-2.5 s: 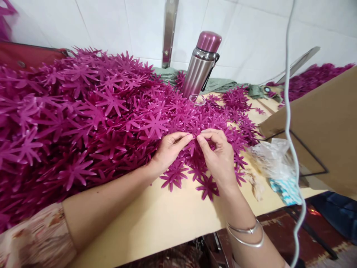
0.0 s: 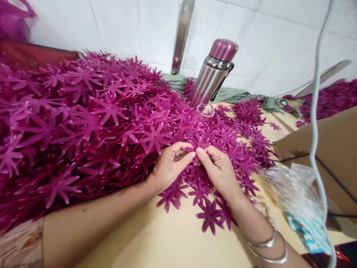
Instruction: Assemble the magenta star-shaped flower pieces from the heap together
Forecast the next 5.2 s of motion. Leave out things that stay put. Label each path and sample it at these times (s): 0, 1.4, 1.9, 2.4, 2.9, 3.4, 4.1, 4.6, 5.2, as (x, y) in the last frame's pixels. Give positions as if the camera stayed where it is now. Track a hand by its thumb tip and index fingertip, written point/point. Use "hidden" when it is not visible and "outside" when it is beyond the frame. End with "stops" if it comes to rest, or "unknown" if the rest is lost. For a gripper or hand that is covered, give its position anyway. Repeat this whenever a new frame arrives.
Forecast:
left hand: (196, 155)/(194, 149) (189, 147)/(190, 149) (194, 152)/(192, 150) (191, 151)/(189, 146) (196, 172)/(210, 159) (207, 196)/(221, 183) (204, 192)/(216, 178) (214, 191)/(216, 166) (223, 227)/(229, 211)
right hand: (197, 148)/(200, 163) (192, 146)/(202, 161) (204, 139)/(209, 158) (241, 134)/(237, 136) (244, 141)/(239, 135) (208, 118)/(205, 111) (192, 114)/(197, 121) (228, 123)/(225, 121) (258, 215)/(256, 210)

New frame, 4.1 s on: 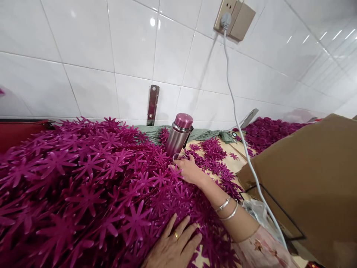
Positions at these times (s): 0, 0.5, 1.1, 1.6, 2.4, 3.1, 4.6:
left hand: (193, 258)/(200, 235) (201, 259)/(198, 222) outside (190, 249)/(196, 234) (181, 240)/(189, 245) (182, 237)/(179, 210) (183, 238)/(181, 213)
right hand: (169, 166)/(175, 170) (198, 180)/(196, 178) outside (234, 265)/(231, 260) (208, 261)/(206, 244) (190, 258)/(183, 238) (198, 263)/(197, 239)

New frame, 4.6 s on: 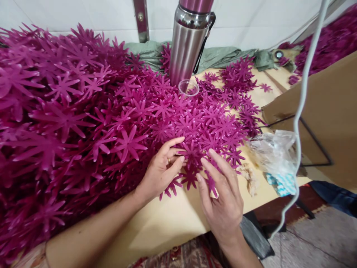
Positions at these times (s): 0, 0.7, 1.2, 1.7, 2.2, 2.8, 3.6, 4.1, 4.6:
layered magenta flower head: (191, 153) (191, 153) (190, 153) (184, 147) (185, 152) (193, 155) hidden hidden (184, 151)
left hand: (185, 158)/(185, 140) (184, 156)/(185, 140) (182, 157)/(185, 140) (180, 152)/(177, 135) (184, 156)/(181, 137) (185, 159)/(186, 141) (192, 197)/(199, 204) (200, 180)/(204, 178) (182, 150)/(184, 136)
right hand: (199, 175)/(200, 158) (198, 126)/(196, 116) (174, 94)/(180, 102) (190, 92)/(186, 93) (199, 167)/(187, 154) (217, 166)/(212, 152) (238, 159)/(233, 153) (241, 158)/(246, 147) (198, 154)/(192, 147)

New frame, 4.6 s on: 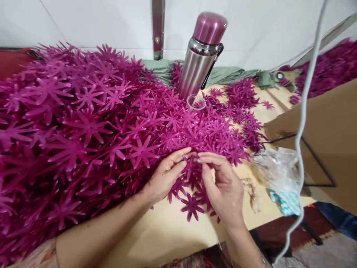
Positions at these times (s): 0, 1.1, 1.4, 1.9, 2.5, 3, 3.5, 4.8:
layered magenta flower head: (190, 162) (190, 159) (191, 160) (187, 164) hidden hidden hidden (185, 151)
dark magenta star-shaped piece: (192, 205) (192, 205) (192, 205) (192, 205) (204, 197) (209, 212) (210, 214) (203, 209)
left hand: (189, 161)/(191, 147) (186, 156)/(188, 148) (186, 157)/(185, 146) (188, 166)/(181, 145) (205, 203)/(213, 179) (212, 215)/(221, 205) (210, 217)/(223, 207) (179, 150)/(178, 146)
right hand: (204, 166)/(199, 159) (191, 188)/(186, 174) (234, 185)/(232, 174) (216, 215)/(222, 192) (230, 172)/(226, 172) (245, 185)/(245, 176) (236, 168)/(242, 159) (216, 143)/(211, 132)

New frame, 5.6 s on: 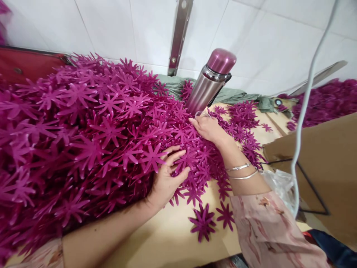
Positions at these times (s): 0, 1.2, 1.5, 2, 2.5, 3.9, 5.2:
layered magenta flower head: (187, 158) (188, 163) (187, 163) (196, 171) (211, 191) hidden (193, 167)
dark magenta star-shaped piece: (202, 222) (202, 222) (202, 222) (202, 222) (203, 223) (222, 234) (222, 234)
magenta star-shaped piece: (226, 216) (226, 216) (226, 216) (226, 216) hidden (246, 189) hidden
left hand: (188, 166)/(186, 153) (184, 159)/(182, 172) (182, 160)/(181, 172) (188, 174)/(200, 171) (204, 192)/(204, 202) (217, 219)/(229, 208) (190, 159)/(197, 151)
right hand: (190, 119)/(193, 124) (200, 180)/(198, 161) (195, 180)/(190, 162) (236, 213)/(233, 201) (200, 234)/(203, 213) (248, 191)/(250, 179) (202, 175)/(192, 165)

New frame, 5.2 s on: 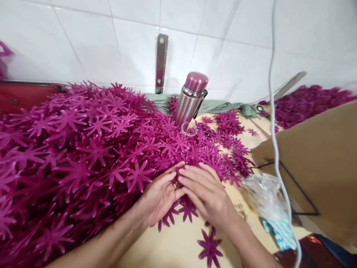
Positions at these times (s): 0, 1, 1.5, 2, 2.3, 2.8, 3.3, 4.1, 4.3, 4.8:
layered magenta flower head: (180, 179) (201, 121) (197, 121) (192, 122) (185, 122) (190, 124) (200, 130) (199, 151) (207, 167) (245, 133)
left hand: (178, 170)/(184, 162) (196, 111)/(190, 111) (197, 121)/(209, 99) (213, 120)/(215, 95) (196, 117)/(201, 97) (190, 106)/(195, 98) (232, 119)/(205, 84) (156, 105)/(178, 91) (149, 116)/(160, 98) (210, 108)/(214, 118)
right hand: (188, 186)/(177, 177) (197, 127)/(193, 105) (194, 124)/(186, 120) (194, 123)/(191, 121) (189, 128)/(187, 111) (219, 130)/(213, 115) (233, 136)/(218, 88) (190, 145)/(178, 141) (192, 151)/(178, 151) (236, 131)/(226, 127)

